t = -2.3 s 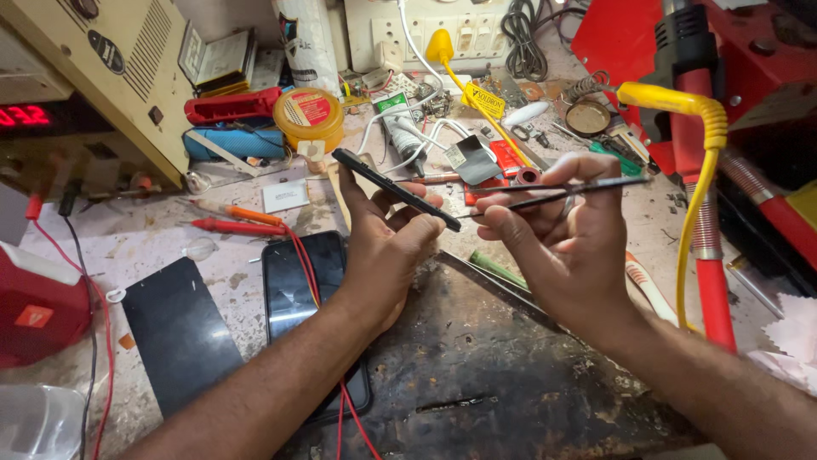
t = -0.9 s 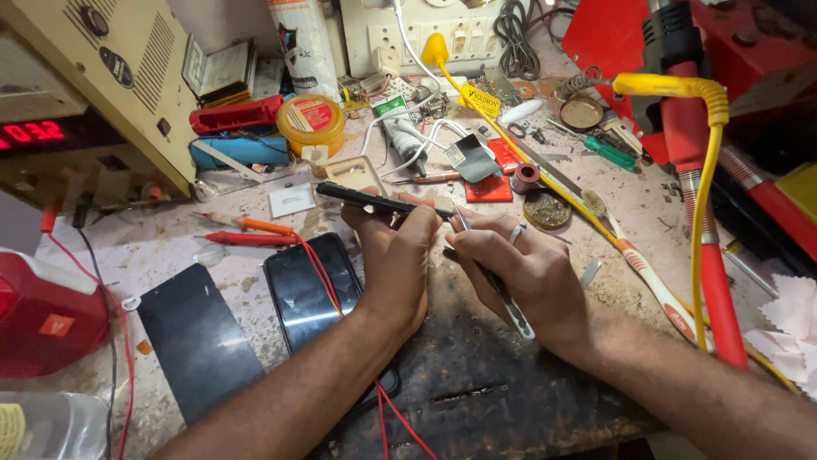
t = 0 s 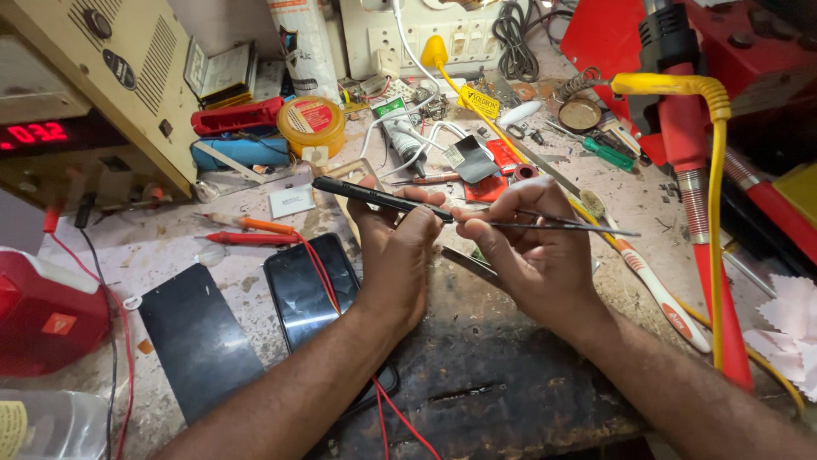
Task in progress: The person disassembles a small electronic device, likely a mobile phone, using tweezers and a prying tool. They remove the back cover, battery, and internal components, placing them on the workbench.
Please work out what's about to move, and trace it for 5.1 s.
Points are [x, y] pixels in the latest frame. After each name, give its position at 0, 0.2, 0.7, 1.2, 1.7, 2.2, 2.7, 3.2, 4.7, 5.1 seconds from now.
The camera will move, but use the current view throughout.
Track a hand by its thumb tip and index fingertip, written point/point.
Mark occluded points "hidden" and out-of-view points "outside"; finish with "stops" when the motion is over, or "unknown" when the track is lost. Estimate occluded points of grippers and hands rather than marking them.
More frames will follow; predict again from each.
keypad phone body with screen and circuit board: [384, 198] [381, 201] [378, 201] [378, 201] [392, 191] [391, 191] [380, 194] [385, 194] [424, 189] [427, 195]
black phone front cover with keypad: [382, 202] [379, 204] [376, 205] [375, 204] [388, 195] [387, 195] [376, 198] [382, 199] [419, 193] [421, 198]
black metal tweezers: [551, 225] [525, 238] [517, 240] [453, 302] [559, 230] [570, 231] [535, 264] [544, 255] [529, 276] [527, 278]
left hand: [430, 216]/[376, 174] [428, 214]/[375, 178] [424, 215]/[373, 185] [429, 214]/[377, 183] [430, 208]/[435, 188] [425, 214]/[437, 189] [424, 215]/[386, 180] [422, 214]/[420, 183] [439, 228]/[377, 147] [452, 226]/[380, 142]
right hand: [474, 230]/[498, 210] [463, 234]/[482, 224] [452, 231]/[468, 231] [454, 259]/[440, 245] [484, 225]/[504, 211] [486, 226]/[508, 215] [458, 234]/[477, 240] [467, 237]/[492, 229] [465, 251]/[478, 233] [471, 253]/[478, 231]

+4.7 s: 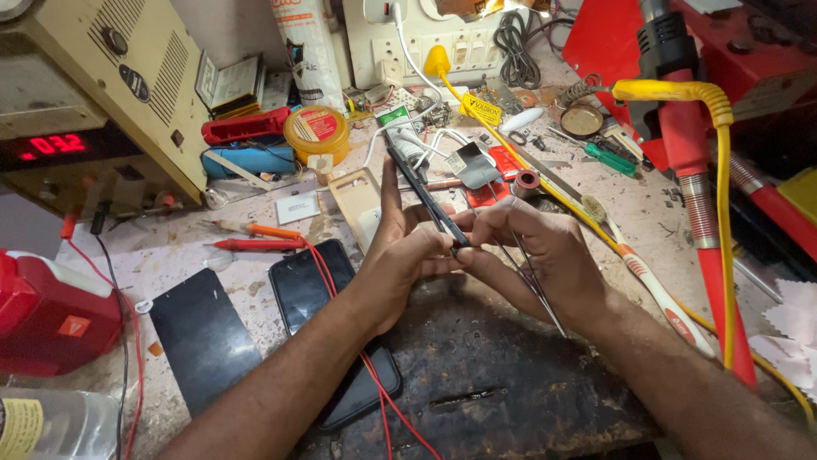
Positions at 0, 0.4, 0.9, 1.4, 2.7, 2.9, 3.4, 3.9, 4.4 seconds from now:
keypad phone body with screen and circuit board: [428, 195] [430, 201] [432, 213] [431, 218] [426, 221] stops
black phone front cover with keypad: [423, 199] [425, 204] [427, 215] [428, 219] [423, 221] [420, 220] stops
black metal tweezers: [532, 281] [531, 284] [502, 300] [496, 304] [488, 316] [490, 305] [481, 327] [490, 309] [484, 320]
left hand: [442, 233]/[381, 154] [455, 231]/[385, 149] [429, 235]/[388, 148] [424, 225]/[401, 149] [407, 205]/[403, 154] [396, 195]/[399, 156] [388, 182]/[398, 156] [407, 209]/[394, 149] [401, 201]/[402, 154]
right hand: [468, 256]/[481, 239] [475, 258]/[481, 236] [472, 277]/[474, 270] [465, 279]/[466, 269] [458, 291]/[461, 282] [459, 289]/[463, 275] [449, 310]/[452, 291] [462, 283]/[463, 279] [456, 304]/[459, 289]

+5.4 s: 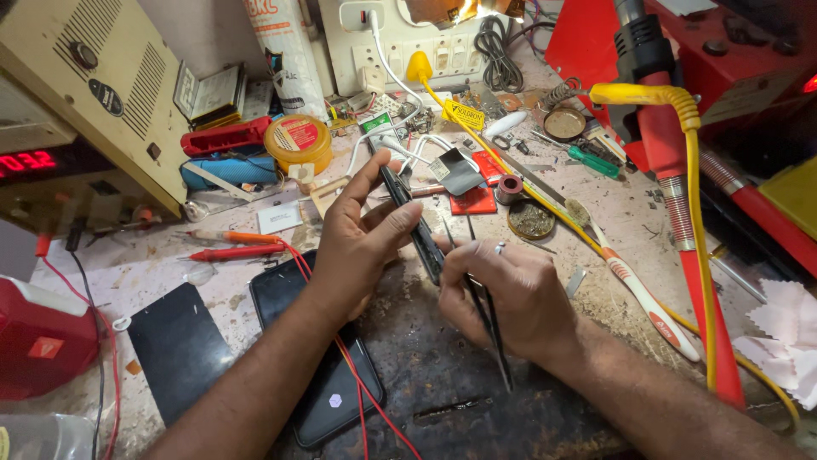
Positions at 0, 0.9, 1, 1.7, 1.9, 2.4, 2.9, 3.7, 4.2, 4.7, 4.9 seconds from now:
keypad phone body with screen and circuit board: [416, 226] [446, 193] [446, 191] [442, 185] [434, 185] [419, 198] [430, 220] [431, 209] [414, 199] [437, 210] [435, 206]
black phone front cover with keypad: [408, 226] [373, 231] [358, 223] [373, 235] [338, 210] stops
black metal tweezers: [486, 309] [550, 227] [552, 226] [558, 232] [564, 231] [545, 239] [531, 223] [491, 243] [561, 148] [575, 167] [571, 176]
left hand: [412, 213]/[389, 158] [354, 197]/[344, 166] [336, 194]/[322, 162] [352, 190]/[329, 146] [404, 226]/[389, 171] [417, 225]/[409, 183] [430, 245]/[426, 198] [419, 228]/[413, 181] [405, 223]/[400, 181] [425, 240]/[421, 198] [425, 239]/[419, 193]
right hand: [446, 282]/[453, 274] [494, 206]/[504, 198] [497, 203]/[507, 196] [497, 201]/[511, 195] [498, 207]/[514, 199] [483, 216]/[490, 211] [490, 200]/[512, 208] [529, 223]/[503, 205] [512, 176]/[524, 164] [511, 182]/[551, 159] [508, 190]/[547, 164]

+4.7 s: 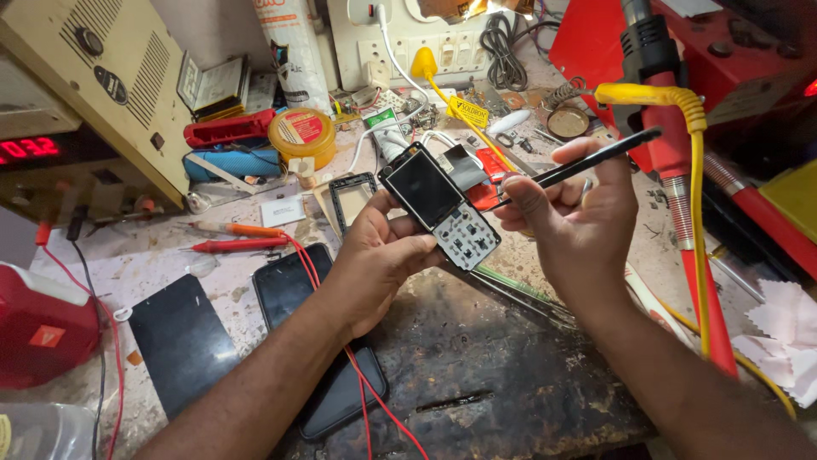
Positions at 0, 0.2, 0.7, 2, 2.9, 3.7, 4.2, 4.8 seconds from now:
keypad phone body with screen and circuit board: [439, 207] [438, 203] [440, 204] [419, 189] [405, 198] [443, 248] stops
black metal tweezers: [578, 166] [574, 175] [560, 180] [529, 224] [569, 188] [596, 169] [589, 187] [588, 169]
left hand: [427, 237]/[423, 195] [427, 236]/[422, 190] [428, 237]/[423, 190] [423, 213]/[413, 176] [413, 203]/[417, 181] [407, 212]/[461, 222] [409, 206]/[460, 229] [414, 207]/[458, 230]
right hand: [514, 180]/[554, 158] [512, 188]/[551, 162] [504, 185]/[542, 164] [472, 234]/[503, 207] [501, 201]/[529, 175] [524, 178]/[567, 152] [516, 192]/[557, 167] [518, 185]/[550, 160]

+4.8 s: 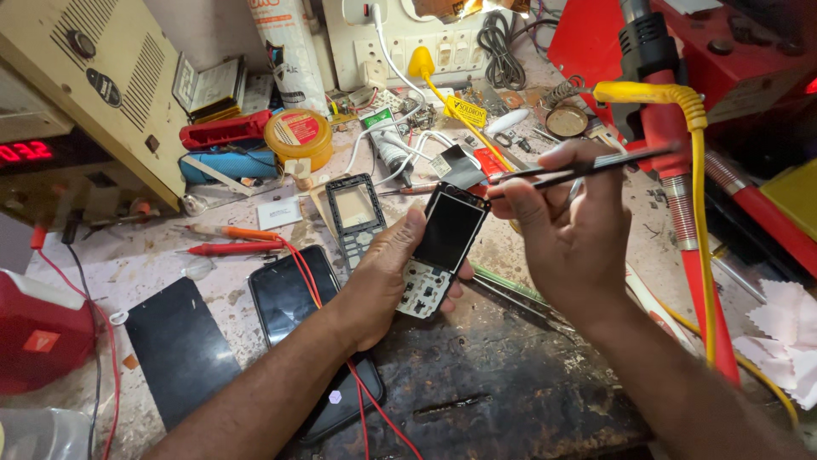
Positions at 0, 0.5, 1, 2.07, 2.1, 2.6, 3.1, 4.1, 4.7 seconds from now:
keypad phone body with screen and circuit board: [440, 252] [445, 261] [455, 270] [456, 275] [457, 275] [465, 282] [459, 270] [448, 227] [449, 228]
black metal tweezers: [587, 169] [603, 160] [558, 161] [539, 180] [537, 180] [534, 147] [551, 146] [557, 176] [540, 165]
left hand: [412, 208]/[457, 231] [426, 214]/[470, 231] [482, 314]/[466, 261] [459, 316]/[447, 263] [457, 317]/[446, 264] [462, 319]/[456, 260] [478, 312]/[473, 242] [419, 212]/[446, 207] [414, 213]/[442, 205]
right hand: [516, 185]/[549, 159] [521, 181]/[554, 150] [500, 193]/[519, 163] [496, 210]/[506, 178] [496, 210]/[505, 178] [503, 192]/[501, 148] [525, 160]/[525, 143] [489, 196]/[523, 176] [514, 169]/[515, 165]

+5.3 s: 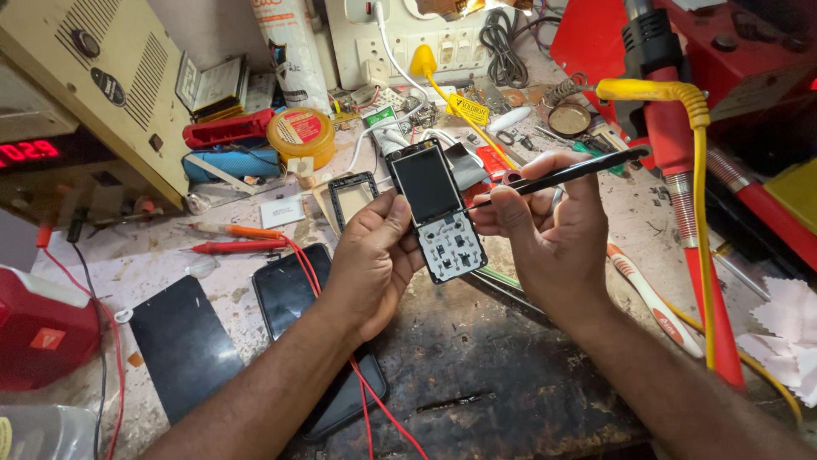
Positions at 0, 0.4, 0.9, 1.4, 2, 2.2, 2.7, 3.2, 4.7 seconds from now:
keypad phone body with screen and circuit board: [437, 211] [439, 213] [422, 206] [413, 198] [410, 207] [411, 208] [422, 213] [429, 209] [441, 171]
black metal tweezers: [562, 176] [555, 165] [576, 165] [528, 249] [494, 292] [485, 287] [550, 203] [509, 241] [534, 220]
left hand: [401, 198]/[426, 190] [403, 198]/[428, 192] [394, 191]/[408, 187] [398, 195]/[402, 200] [406, 197]/[409, 210] [413, 199]/[411, 212] [430, 205]/[419, 212] [424, 207]/[433, 202] [455, 242]/[423, 180]
right hand: [502, 191]/[527, 174] [510, 178]/[521, 174] [507, 181]/[537, 163] [454, 242]/[474, 227] [448, 259]/[458, 241] [451, 265]/[454, 248] [502, 195]/[499, 190] [451, 254]/[465, 230] [492, 195]/[473, 192]

